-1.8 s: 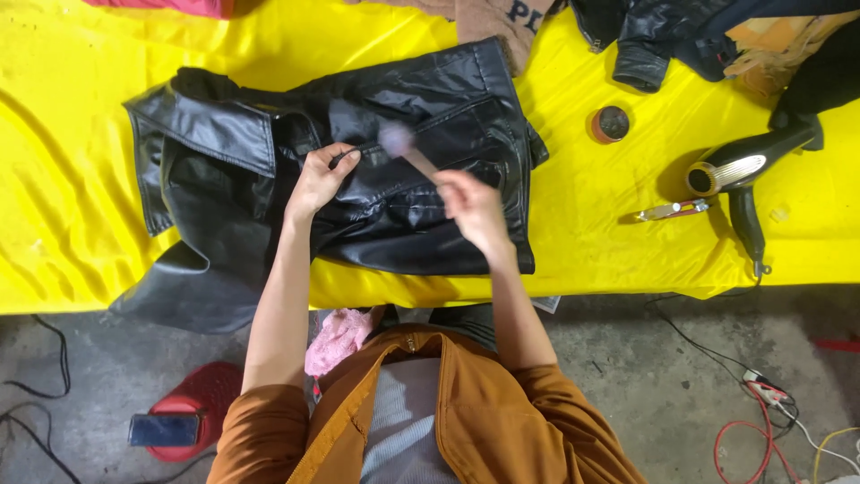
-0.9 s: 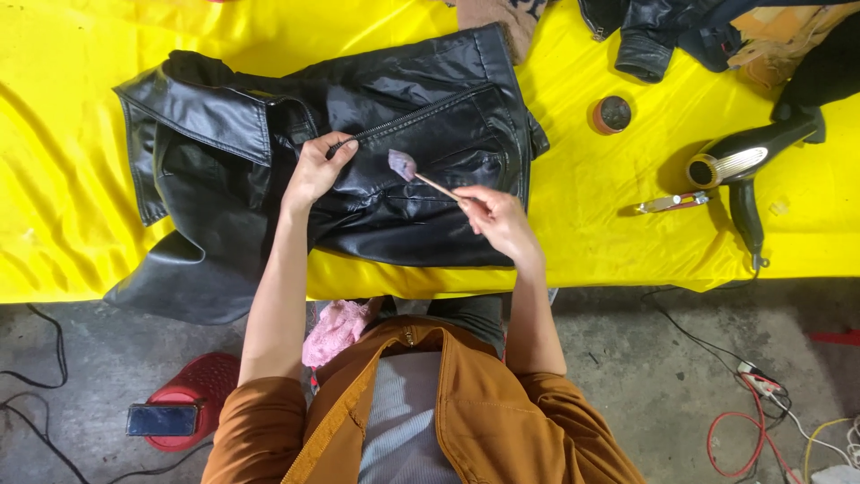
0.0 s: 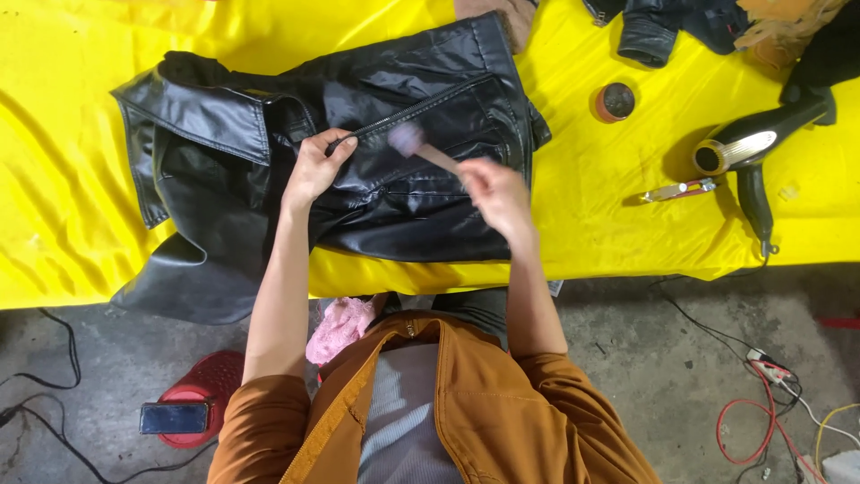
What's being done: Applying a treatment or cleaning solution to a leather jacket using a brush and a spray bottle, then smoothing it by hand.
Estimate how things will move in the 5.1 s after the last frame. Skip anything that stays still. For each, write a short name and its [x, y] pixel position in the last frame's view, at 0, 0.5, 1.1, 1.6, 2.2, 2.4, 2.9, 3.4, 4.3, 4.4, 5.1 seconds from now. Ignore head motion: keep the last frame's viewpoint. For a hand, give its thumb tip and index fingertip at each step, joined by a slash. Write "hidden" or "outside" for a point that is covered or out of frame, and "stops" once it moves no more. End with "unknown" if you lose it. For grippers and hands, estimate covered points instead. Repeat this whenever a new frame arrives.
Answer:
wooden-handled sponge brush: [435, 157] [446, 136] [472, 124] [428, 171] [462, 151] [399, 183] [406, 164] [411, 147] [452, 137] [517, 111] [615, 126]
right hand: [464, 178]/[456, 166] [467, 160]/[462, 152] [482, 158]/[475, 143] [461, 189]/[451, 177] [485, 172]/[478, 163] [435, 204]/[422, 192] [432, 187]/[424, 175] [443, 168]/[435, 158] [479, 159]/[470, 150] [548, 146]/[541, 135] [582, 150]/[600, 133]

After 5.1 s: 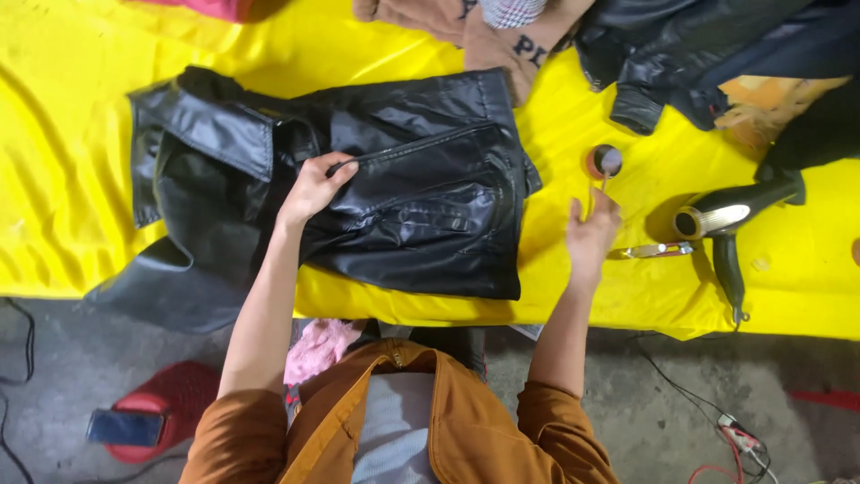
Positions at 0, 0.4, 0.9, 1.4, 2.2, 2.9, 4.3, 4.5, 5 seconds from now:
black leather jacket: [322, 195] [328, 200] [332, 187] [336, 178] [336, 184] [332, 186] [334, 181] [339, 187] [337, 168]
left hand: [355, 165]/[360, 164] [369, 170]/[379, 169] [397, 84]/[413, 65] [427, 113]/[413, 75] [408, 136]/[396, 93] [387, 131]/[378, 103] [272, 90]/[238, 49] [265, 113]/[230, 88] [228, 53]/[216, 25]
right hand: [573, 204]/[590, 191] [474, 154]/[491, 147] [535, 138]/[537, 118] [447, 108]/[471, 73] [419, 143]/[431, 109] [470, 182]/[491, 153] [494, 144]/[521, 128] stops

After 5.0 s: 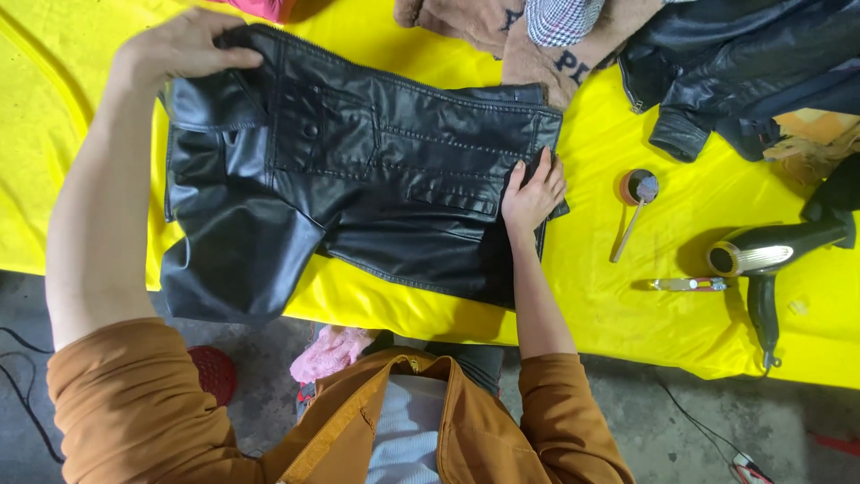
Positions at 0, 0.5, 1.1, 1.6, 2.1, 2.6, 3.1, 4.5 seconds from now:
black leather jacket: [356, 175] [358, 181] [361, 171] [366, 132] [354, 152] [354, 156] [355, 156] [350, 166]
left hand: [257, 55]/[247, 25] [278, 73]/[271, 42] [244, 47]/[220, 25] unknown
right hand: [522, 163]/[547, 149] [527, 162]/[551, 150] [577, 155]/[581, 145] [567, 109]/[601, 88] [467, 164]/[496, 132] [419, 159]/[440, 123] [421, 163]/[432, 133] [455, 188]/[488, 151]

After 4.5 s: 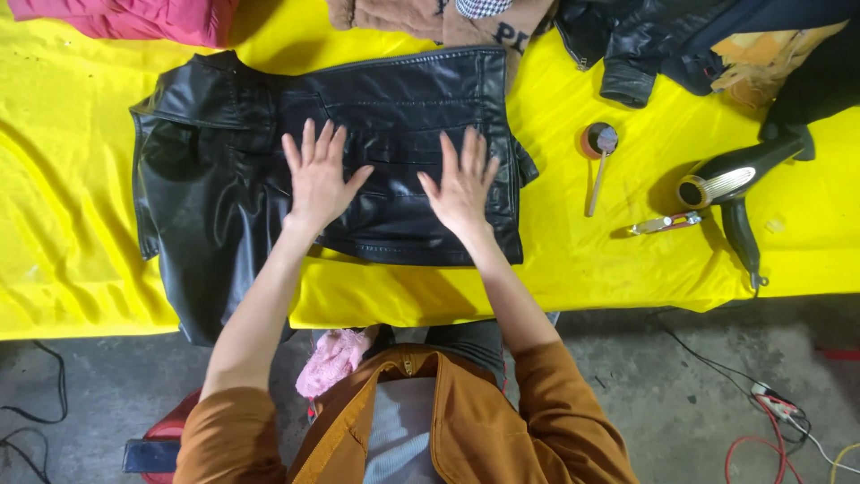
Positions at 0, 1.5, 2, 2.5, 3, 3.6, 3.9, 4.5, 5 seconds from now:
small white spray bottle: [650, 226] [650, 226] [650, 226] [650, 226] [650, 226] [651, 230] [564, 183] [402, 183] [391, 191]
left hand: [370, 171]/[342, 131] [379, 155]/[350, 118] [379, 154]/[351, 116] [378, 156]/[349, 119] [376, 155]/[349, 118] [373, 157]/[348, 119] [364, 155]/[338, 116] [393, 198]/[405, 189] [389, 200]/[400, 193]
right hand: [421, 177]/[444, 135] [714, 166]/[755, 144] [709, 161]/[744, 147] [586, 188]/[599, 199] [635, 195]/[669, 178] [652, 226]/[661, 209] [548, 189]/[581, 157] [399, 196]/[417, 153] [386, 200]/[397, 157]

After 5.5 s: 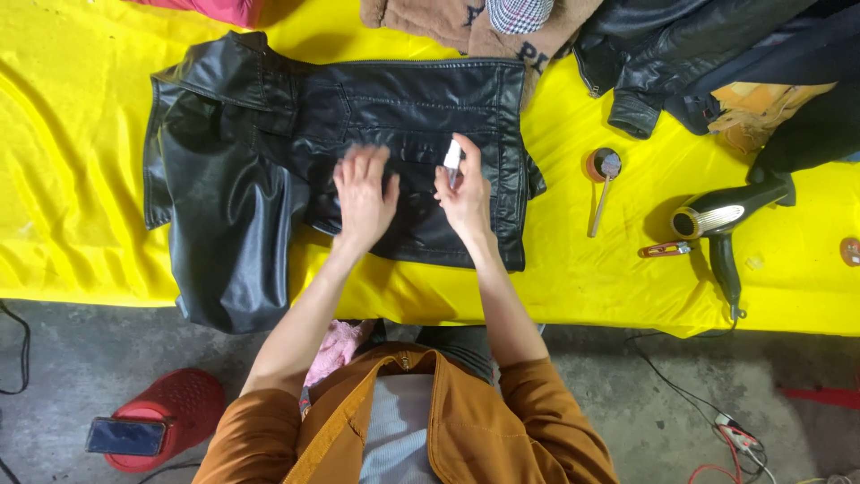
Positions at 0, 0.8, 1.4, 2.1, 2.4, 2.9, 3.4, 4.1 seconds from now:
small white spray bottle: [453, 163] [432, 128] [488, 129] [357, 119] [399, 106] [522, 126] [469, 138] [374, 107]
left hand: [396, 183]/[389, 155] [397, 179]/[373, 147] [396, 172]/[374, 143] [395, 180]/[372, 150] [397, 179]/[375, 149] [397, 178]/[376, 148] [395, 179]/[373, 147] [396, 181]/[367, 146]
right hand: [438, 169]/[452, 136] [423, 135]/[427, 111] [484, 126]/[496, 108] [350, 120]/[354, 94] [387, 118]/[392, 95] [499, 134]/[512, 116] [449, 147]/[460, 121] [369, 117]/[373, 94]

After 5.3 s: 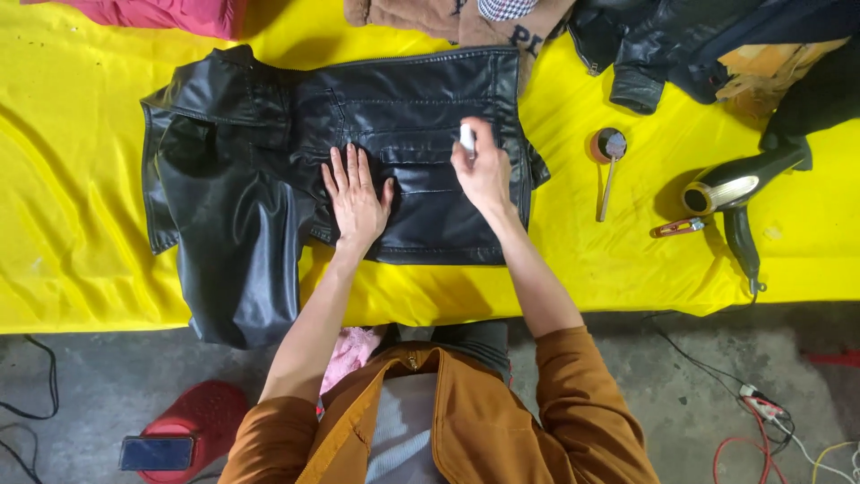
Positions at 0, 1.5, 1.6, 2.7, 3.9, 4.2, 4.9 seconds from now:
small white spray bottle: [466, 140] [508, 135] [517, 121] [397, 168] [597, 190] [649, 231] [646, 232]
right hand: [454, 147]/[458, 125] [493, 139]/[501, 119] [496, 130]/[506, 109] [390, 171]/[393, 148] [602, 178]/[616, 176] [642, 223]/[667, 221] [638, 222]/[686, 216]

